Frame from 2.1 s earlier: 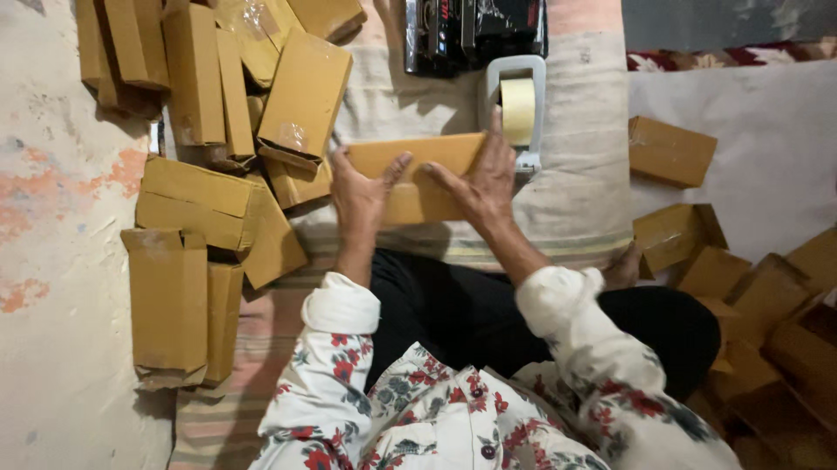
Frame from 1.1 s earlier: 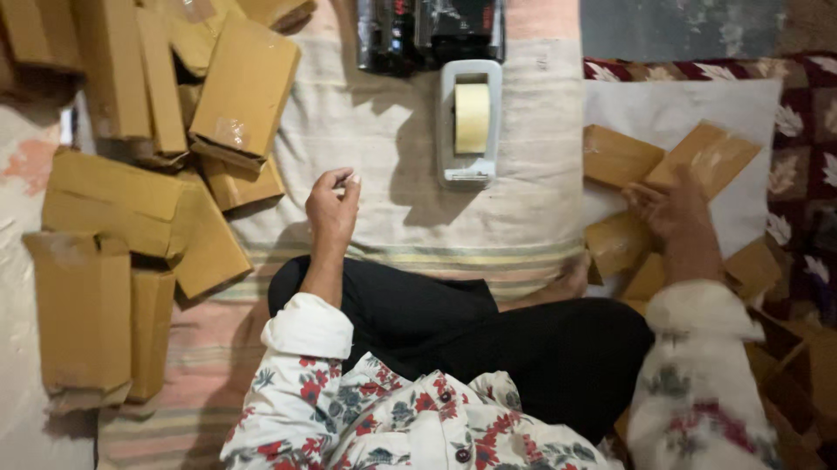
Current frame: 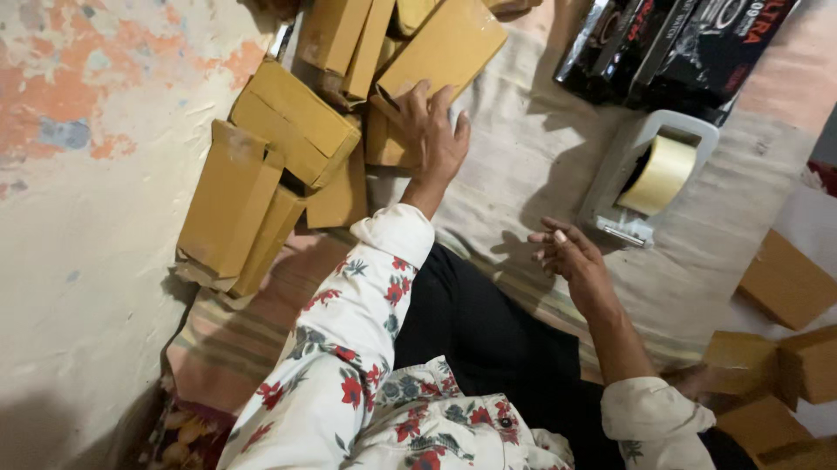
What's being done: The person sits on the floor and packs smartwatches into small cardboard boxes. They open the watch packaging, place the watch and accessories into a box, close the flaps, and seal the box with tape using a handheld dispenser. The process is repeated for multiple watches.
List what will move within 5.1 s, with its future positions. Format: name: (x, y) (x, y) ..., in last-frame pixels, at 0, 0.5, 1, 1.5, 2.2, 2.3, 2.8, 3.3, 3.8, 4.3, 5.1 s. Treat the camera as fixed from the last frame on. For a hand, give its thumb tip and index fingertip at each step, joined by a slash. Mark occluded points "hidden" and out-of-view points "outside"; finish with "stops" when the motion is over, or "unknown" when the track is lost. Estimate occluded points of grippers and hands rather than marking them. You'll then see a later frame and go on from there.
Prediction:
brown cardboard box with end flap: (442, 55) (451, 110) stops
black smartwatch box lid: hidden (585, 34) (595, 24) (565, 138) (588, 204) (582, 199) (578, 201) (584, 202) (541, 167) (604, 163) (604, 163)
white tray with smartwatch and accessories: hidden hidden hidden hidden (565, 212) (565, 209) (561, 214) (560, 225) (561, 202) (578, 197) (634, 251)
left hand: (468, 111)/(451, 83) (505, 122)/(497, 108) (569, 61)/(561, 66) (499, 181)/(503, 185) (565, 230)/(550, 217) (553, 223)/(538, 221) (551, 220)/(533, 230) (550, 222)/(539, 189) (521, 189)/(488, 153) (559, 173)/(556, 165) (643, 231)/(620, 225)
right hand: (563, 234)/(547, 222) (552, 237)/(541, 227) (537, 249)/(533, 242) (561, 232)/(544, 221) (559, 237)/(578, 211) (554, 237)/(584, 212) (550, 232)/(575, 222) (570, 240)/(555, 214) (562, 235)/(559, 220) (582, 230)/(582, 215) (696, 207)/(692, 213)

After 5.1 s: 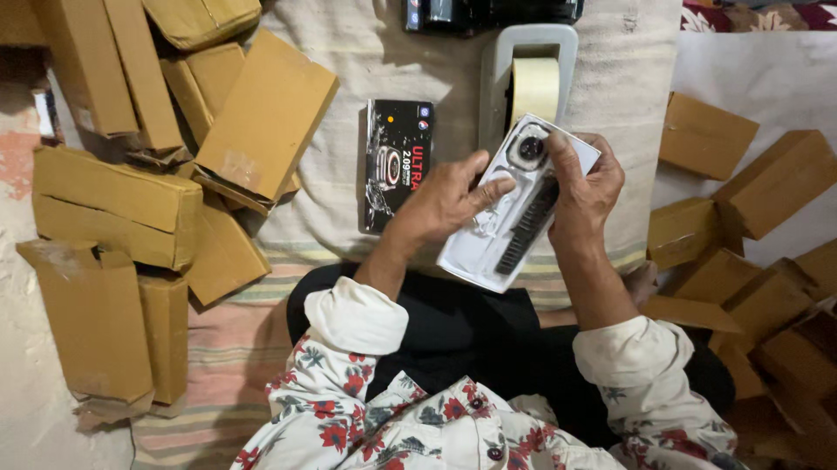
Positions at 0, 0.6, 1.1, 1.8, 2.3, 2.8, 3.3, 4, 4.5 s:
white tray with smartwatch and accessories: (518, 202) (488, 152) (515, 172) (500, 151) (497, 156) (504, 154) (509, 166) (486, 162) (488, 162)
left hand: (513, 185)/(496, 178) (409, 116)/(432, 126) (441, 137)/(464, 160) (407, 121)/(444, 133) (398, 120)/(429, 131) (409, 131)/(431, 162) (445, 141)/(457, 142) (390, 110)/(408, 152) (388, 117)/(418, 120)
right hand: (558, 134)/(561, 137) (534, 158)/(546, 150) (553, 151)/(599, 136) (414, 256)/(430, 188) (411, 259)/(429, 195) (440, 225)/(453, 172) (607, 136)/(578, 164) (579, 144)/(542, 158) (589, 142)/(549, 174)

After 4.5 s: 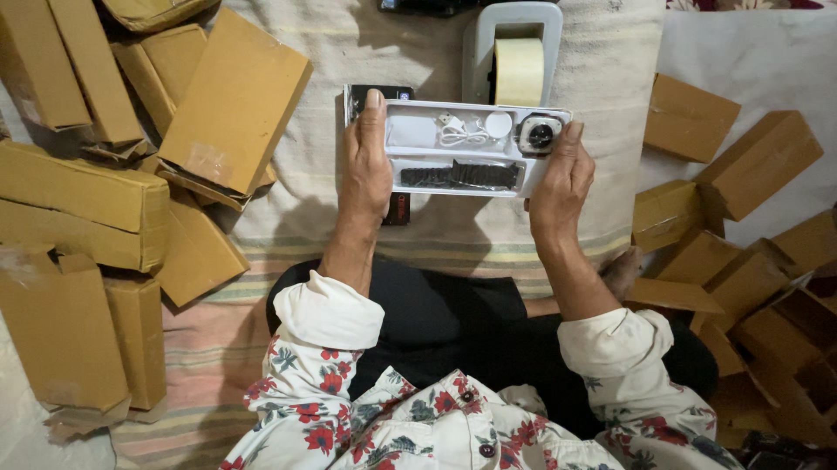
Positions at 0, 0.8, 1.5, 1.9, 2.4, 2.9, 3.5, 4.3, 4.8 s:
brown cardboard box with end flap: (235, 104) (235, 104) (235, 104) (235, 104) (235, 104) (235, 104) (235, 104) (235, 104) (257, 106)
black smartwatch box lid: (377, 154) (376, 154) (362, 115) (431, 157) (469, 166) (477, 169) (399, 138) (417, 114) (416, 102)
white tray with smartwatch and accessories: (473, 149) (476, 212) (496, 146) (492, 160) (510, 136) hidden hidden hidden hidden
left hand: (367, 102)/(400, 105) (401, 156)/(343, 124) (313, 82)/(335, 87) (386, 99)/(409, 129) (423, 116)/(445, 139) (497, 179)/(446, 105) (427, 122)/(333, 99) (438, 119)/(411, 96) (301, 146)/(219, 50)
right hand: (577, 126)/(537, 160) (494, 162)/(490, 156) (521, 144)/(523, 113) (500, 153)/(501, 127) (510, 162)/(501, 130) (508, 179)/(486, 127) (428, 202)/(423, 195) (432, 205)/(421, 205) (423, 198)/(417, 196)

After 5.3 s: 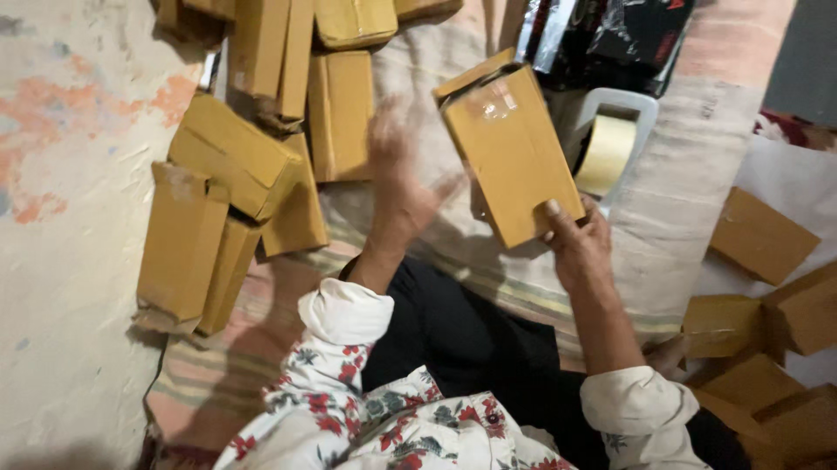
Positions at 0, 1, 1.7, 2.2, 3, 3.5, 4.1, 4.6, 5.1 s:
brown cardboard box with end flap: (510, 150) (517, 240) (506, 239) (499, 230) (439, 173) (506, 220) (501, 235) (502, 231) (494, 234)
black smartwatch box lid: (529, 146) (529, 146) (529, 146) (529, 146) (520, 157) (637, 100) (536, 149) (527, 170) hidden
left hand: (464, 175)/(432, 112) (538, 222)/(536, 194) (499, 179)/(524, 150) (513, 190)/(516, 169) (408, 114)/(427, 108) (495, 132)/(514, 139) (491, 134)/(497, 164) (502, 140)/(520, 166) (509, 154)/(497, 155)
right hand: (547, 205)/(552, 192) (561, 210)/(554, 214) (568, 211)/(570, 191) (572, 189)/(560, 199) (529, 126)/(565, 106) (705, 129)/(714, 109) (547, 162)/(574, 129) (546, 193)/(564, 190) (562, 167)/(554, 161)

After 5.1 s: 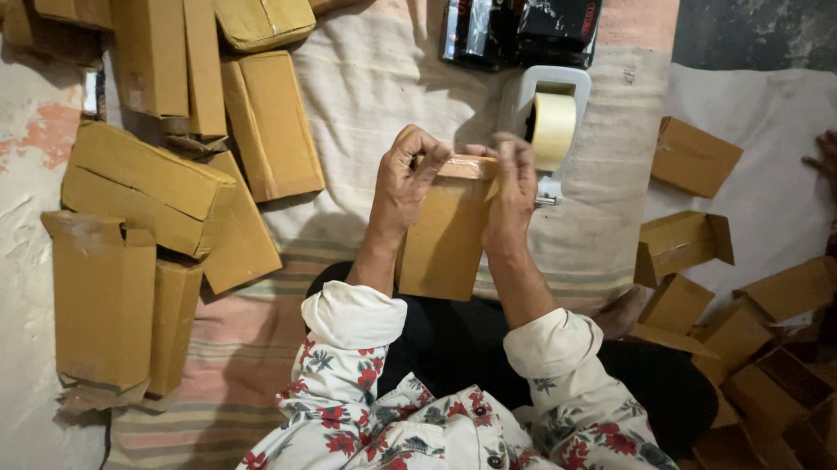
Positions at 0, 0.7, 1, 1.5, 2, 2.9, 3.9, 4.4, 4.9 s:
brown cardboard box with end flap: (447, 228) (444, 195) (455, 211) (458, 205) (447, 205) (449, 223) (440, 222) (442, 228) (452, 227)
left hand: (449, 147)/(435, 148) (438, 142)/(426, 131) (447, 145)/(443, 137) (484, 177)/(450, 135) (496, 202)/(453, 139) (487, 201)/(470, 167) (485, 199)/(467, 163) (482, 202)/(465, 172) (482, 196)/(473, 182)
right hand: (503, 153)/(494, 147) (558, 170)/(561, 174) (543, 176)/(551, 183) (544, 174)/(547, 181) (553, 177)/(565, 177) (527, 209)/(526, 217) (523, 223)/(526, 228) (525, 223)/(529, 231) (522, 215)/(521, 211)

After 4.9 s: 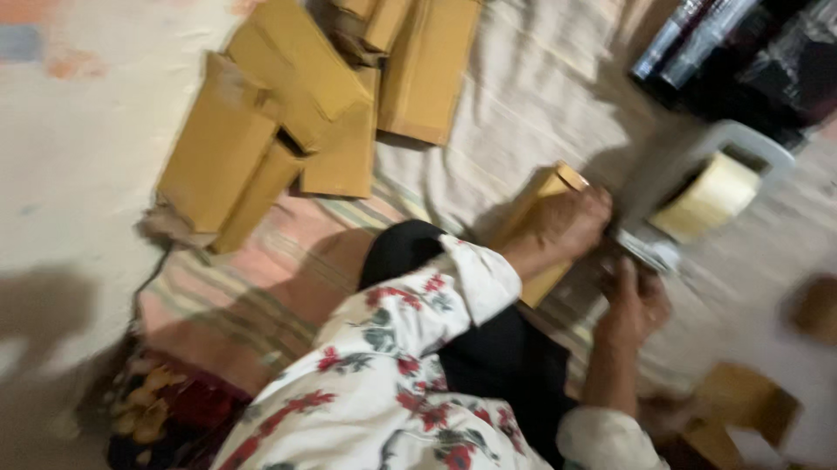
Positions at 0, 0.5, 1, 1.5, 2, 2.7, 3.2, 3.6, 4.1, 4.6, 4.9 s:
brown cardboard box with end flap: (543, 235) (538, 229) (529, 212) (516, 201) (520, 203) (525, 202) (531, 202) (522, 205) (524, 142) (533, 158) (516, 149)
left hand: (590, 221)/(589, 202) (593, 204)/(592, 196) (548, 191)/(546, 147) (514, 161)/(518, 135) (509, 133)/(519, 127) (557, 148)/(527, 151) (541, 144)/(532, 162) (556, 180)/(524, 155) (485, 85)/(465, 114) (491, 91)/(476, 119) (481, 91)/(469, 116)
right hand: (623, 258)/(624, 254) (601, 259)/(601, 257) (557, 216)/(549, 221) (538, 175)/(583, 147) (535, 157)/(601, 124) (556, 161)/(605, 143) (529, 182)/(577, 188) (514, 219)/(555, 208) (564, 155)/(610, 152) (500, 125)/(530, 90) (533, 138)/(568, 109)

